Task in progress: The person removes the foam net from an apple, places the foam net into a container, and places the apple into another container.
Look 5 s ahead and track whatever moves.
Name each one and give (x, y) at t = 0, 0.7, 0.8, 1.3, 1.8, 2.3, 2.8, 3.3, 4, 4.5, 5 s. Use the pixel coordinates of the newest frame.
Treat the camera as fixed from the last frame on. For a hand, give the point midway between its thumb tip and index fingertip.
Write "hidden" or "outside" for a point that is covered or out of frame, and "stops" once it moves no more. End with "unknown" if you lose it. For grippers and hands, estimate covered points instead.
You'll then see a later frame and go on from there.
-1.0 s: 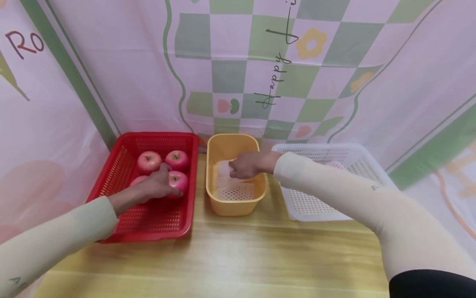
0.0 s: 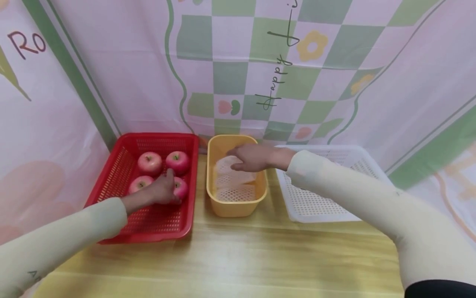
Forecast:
left hand: (187, 191) (187, 191) (186, 190) (187, 188) (190, 177) (192, 173) (197, 177) (203, 185) (210, 194) (216, 199) (220, 210)
right hand: (239, 161) (272, 149) (281, 148) (311, 152) (338, 159) (350, 175) (344, 185) (340, 181) (339, 175) stops

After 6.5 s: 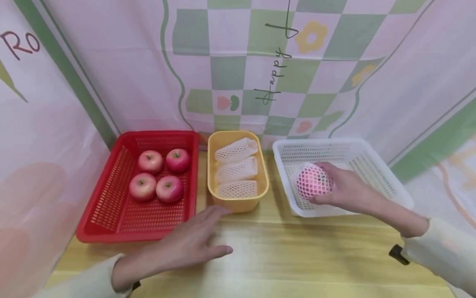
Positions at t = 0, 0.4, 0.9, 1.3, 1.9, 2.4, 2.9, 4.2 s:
pink-red apple: (314, 182) (306, 197) (298, 212) (289, 226) (275, 240) (270, 242) (264, 245) (257, 245)
white foam net: (313, 181) (304, 196) (295, 211) (286, 226) (273, 240) (268, 242) (262, 244) (256, 244)
left hand: (242, 229) (244, 232) (245, 234) (246, 235) (250, 235) (249, 233) (255, 236) (261, 245)
right hand: (320, 182) (311, 197) (302, 214) (294, 228) (284, 239) (280, 242) (273, 244) (267, 242)

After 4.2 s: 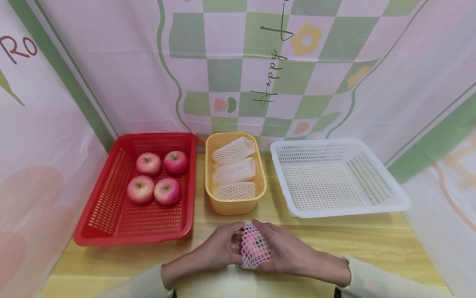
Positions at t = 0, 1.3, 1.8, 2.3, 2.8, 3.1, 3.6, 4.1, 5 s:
pink-red apple: (255, 246) (245, 239) (242, 238) (238, 241) (234, 244) (228, 244) (205, 224) (178, 207) (171, 208)
white foam net: (254, 245) (254, 241) (255, 238) (267, 233) (276, 205) (267, 188) (245, 176) (236, 181) (231, 186)
left hand: (259, 246) (257, 239) (256, 238) (256, 242) (252, 245) (247, 244) (224, 224) (198, 205) (186, 205)
right hand: (265, 243) (261, 234) (270, 237) (284, 230) (292, 202) (284, 184) (261, 171) (249, 176) (245, 186)

